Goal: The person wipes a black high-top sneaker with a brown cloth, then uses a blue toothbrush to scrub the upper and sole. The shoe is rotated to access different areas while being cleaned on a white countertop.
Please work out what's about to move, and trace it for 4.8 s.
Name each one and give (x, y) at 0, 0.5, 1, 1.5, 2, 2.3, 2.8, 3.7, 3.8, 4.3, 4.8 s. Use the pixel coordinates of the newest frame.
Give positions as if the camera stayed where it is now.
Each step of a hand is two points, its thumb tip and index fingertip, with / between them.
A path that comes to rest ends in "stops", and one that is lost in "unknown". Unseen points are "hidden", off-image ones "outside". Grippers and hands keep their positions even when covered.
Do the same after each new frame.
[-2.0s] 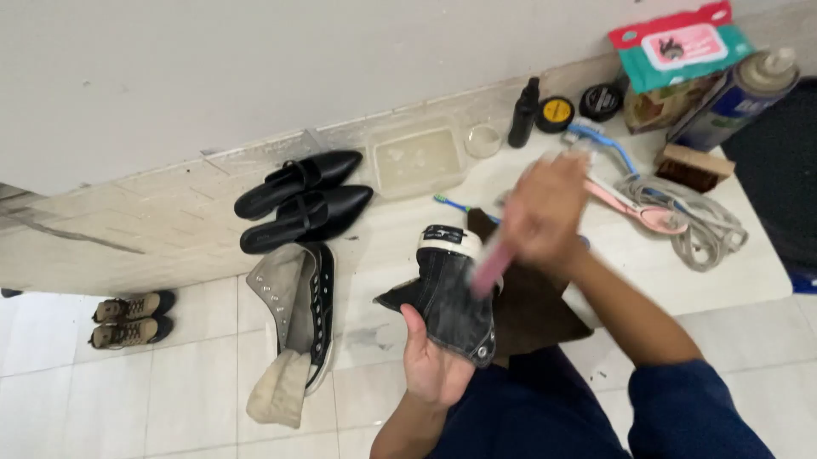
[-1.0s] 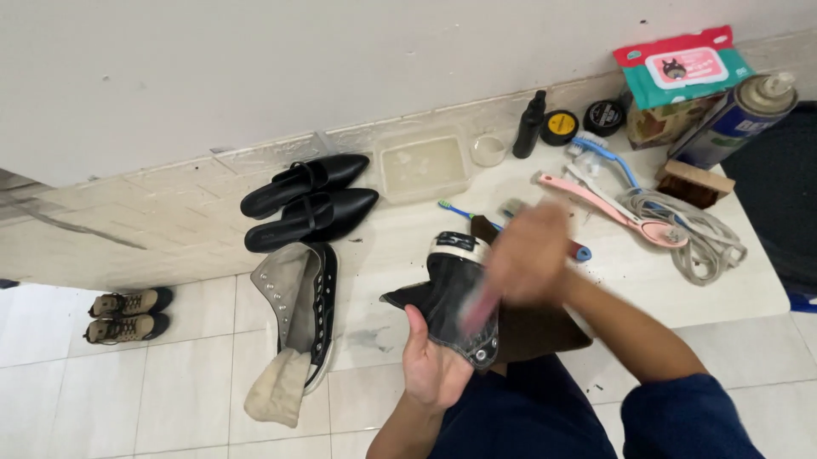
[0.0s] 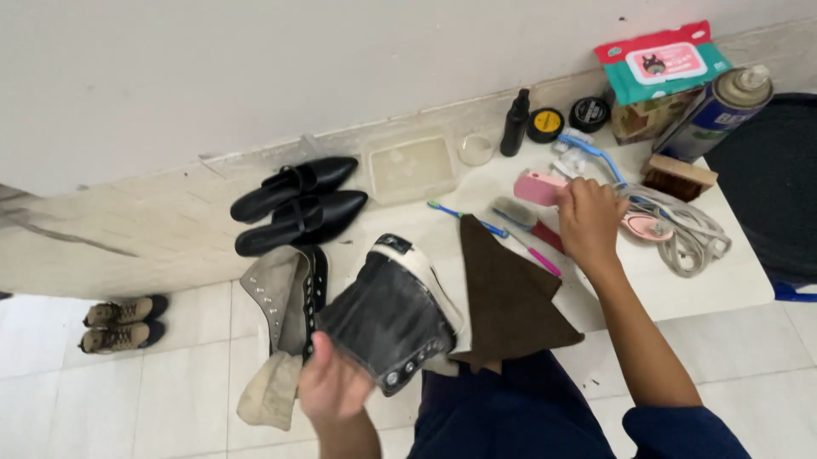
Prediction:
black high-top sneaker: (393, 312) (449, 293) (432, 280) (431, 281) (430, 285) (425, 284) (452, 277) (447, 298) (445, 295) stops
brown cloth: (508, 300) (508, 300) (538, 302) (504, 276) (485, 244) (482, 238) (590, 300) (522, 263) (511, 262) (499, 278) (500, 295)
dusky pink shoe brush: (555, 191) (555, 213) stops
left hand: (319, 330)/(368, 294) (465, 231)/(466, 231) (419, 252)/(450, 243) (420, 260)/(453, 240) (418, 259)/(456, 245) (409, 255)/(454, 248) (552, 342)/(525, 261) (465, 249)/(457, 261) (456, 245)/(453, 263) (446, 237)/(449, 265) (436, 237)/(443, 262)
right hand: (566, 190)/(567, 205) (541, 266)/(557, 251) (544, 322)/(563, 321) (453, 236)/(456, 198) (457, 259)/(454, 220) (453, 296)/(440, 255) (591, 341)/(574, 300) (480, 236)/(485, 204) (467, 248)/(477, 210) (466, 344)/(469, 319) (472, 256)/(486, 240)

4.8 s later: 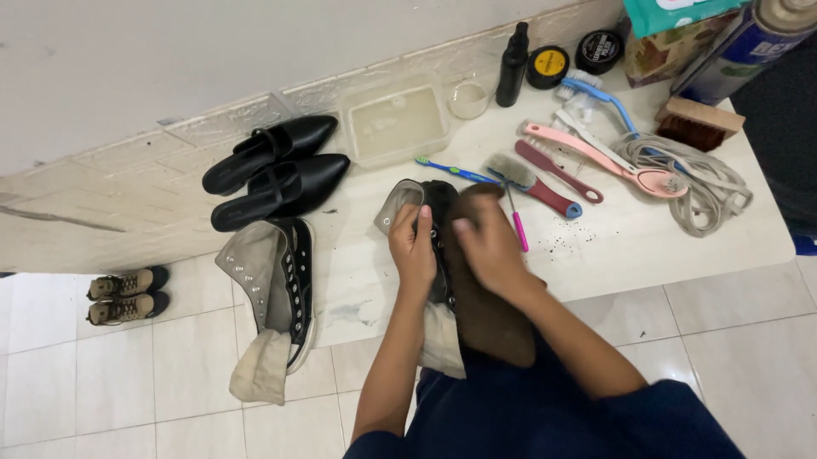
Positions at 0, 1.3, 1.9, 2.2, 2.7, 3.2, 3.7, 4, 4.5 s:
black high-top sneaker: (429, 268) (431, 265) (427, 263) (425, 260) (430, 260) stops
brown cloth: (488, 283) (483, 300) (512, 259) (530, 285) (492, 281) (493, 297) (490, 290) (487, 292) (480, 283)
left hand: (424, 206)/(432, 232) (407, 212)/(422, 228) (396, 235)/(385, 237) (430, 240)/(420, 236) (432, 210)/(439, 212) (431, 207)/(441, 203) (434, 210)/(443, 202) (433, 214)/(442, 204) (425, 212)/(431, 201)
right hand: (464, 225)/(480, 206) (471, 295)/(474, 283) (562, 245)/(538, 224) (540, 263)/(535, 245) (436, 254)/(428, 235) (454, 285)/(429, 276) (444, 250)/(428, 234) (453, 289)/(431, 276) (461, 278)/(436, 262)

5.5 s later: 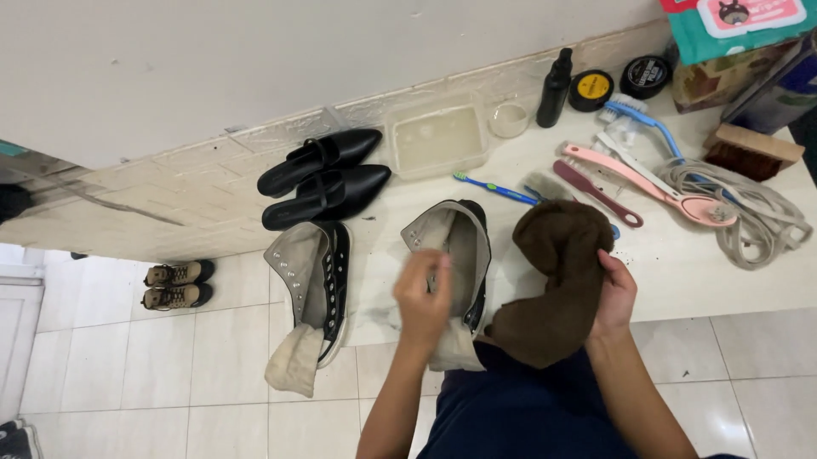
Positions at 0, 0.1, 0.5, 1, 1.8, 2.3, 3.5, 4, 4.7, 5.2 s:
black high-top sneaker: (453, 274) (453, 274) (455, 270) (444, 272) (442, 274) (437, 274) (454, 257) (465, 256) (447, 248) (454, 251)
brown cloth: (555, 280) (550, 284) (534, 282) (496, 282) (493, 281) (519, 302) (492, 316) stops
blue and green toothbrush: (495, 189) (495, 189) (495, 189) (495, 189) (495, 189) (495, 189) (495, 189) (495, 189) (491, 188) (490, 123)
left hand: (451, 258)/(446, 256) (498, 269)/(473, 247) (438, 234)/(467, 234) (434, 228)/(473, 225) (426, 228)/(469, 225) (399, 243)/(438, 228) (469, 252)/(467, 276) (482, 242)/(481, 263) (452, 226)/(455, 249) (468, 230)/(480, 218)
right hand: (602, 256)/(576, 237) (593, 255)/(572, 235) (534, 248)/(527, 215) (460, 275)/(453, 241) (458, 232)/(450, 206) (533, 274)/(525, 252) (511, 198)/(511, 184) (565, 219)/(576, 206) (518, 202)/(513, 193) (510, 125)/(508, 119)

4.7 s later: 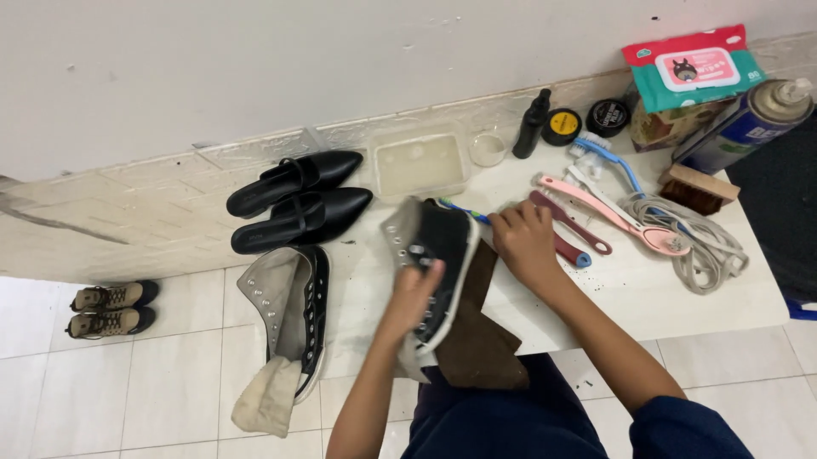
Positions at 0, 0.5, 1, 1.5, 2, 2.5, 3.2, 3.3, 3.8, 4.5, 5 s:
blue and green toothbrush: (475, 214) (480, 154) (512, 136) (528, 175) (477, 296) (492, 271) (462, 306) (480, 266) (464, 283) (465, 283) (497, 249)
left hand: (440, 252)/(441, 275) (457, 257)/(466, 244) (454, 262)/(460, 260) (429, 241)/(469, 245) (430, 237)/(474, 245) (428, 239)/(470, 248) (426, 236)/(465, 244) (426, 236)/(468, 244) (424, 233)/(465, 243) (426, 240)/(468, 249) (425, 243)/(466, 250)
right hand: (499, 227)/(494, 220) (497, 156)/(494, 150) (515, 130)/(520, 133) (568, 166)/(559, 171) (480, 283)/(491, 267) (492, 270)/(508, 256) (464, 299)/(479, 278) (474, 280)/(489, 258) (459, 288)/(476, 266) (468, 275)/(488, 254) (497, 250)/(515, 234)

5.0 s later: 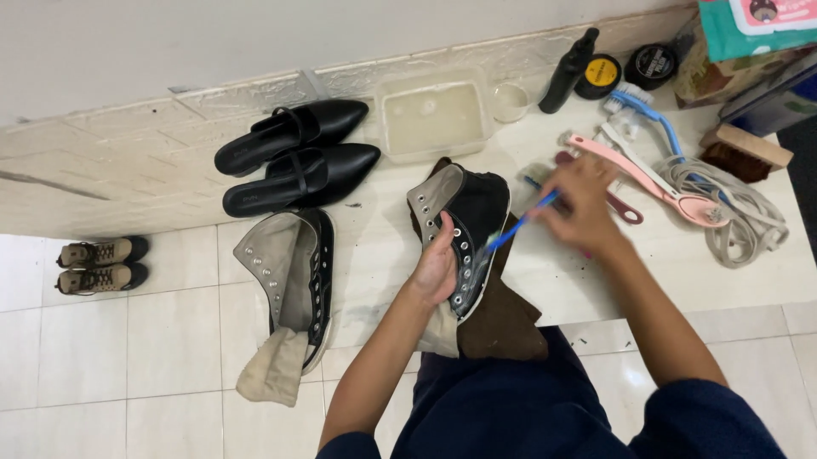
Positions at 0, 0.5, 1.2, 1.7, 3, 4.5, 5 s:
black high-top sneaker: (462, 245) (463, 244) (465, 239) (440, 238) (476, 282) hidden hidden
blue and green toothbrush: (525, 219) (529, 205) (481, 112) (524, 222) (528, 289) (733, 266) (711, 286)
left hand: (440, 208)/(484, 216) (437, 208)/(482, 215) (434, 207)/(469, 207) (395, 237)/(441, 204) (434, 306)/(482, 263) unknown
right hand: (522, 219)/(542, 201) (524, 211)/(534, 197) (476, 112)/(497, 100) (530, 209)/(542, 212) (543, 274)/(543, 253) (722, 278)/(768, 250) (732, 258)/(754, 256)

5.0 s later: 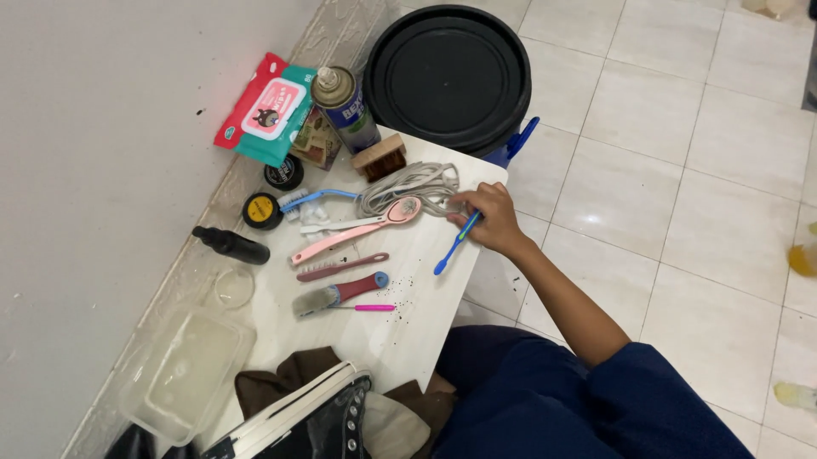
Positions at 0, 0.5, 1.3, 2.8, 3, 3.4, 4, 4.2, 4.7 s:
blue and green toothbrush: (458, 241) (275, 298) (197, 293) (314, 367) (327, 411) (258, 325) (212, 276) (229, 273) (293, 390)
right hand: (444, 217)/(451, 203) (295, 283)/(299, 265) (213, 273)/(205, 282) (314, 374)/(313, 357) (315, 397)/(315, 375) (248, 334)/(261, 310) (213, 276)/(213, 263) (225, 277)/(218, 258) (295, 395)/(292, 361)

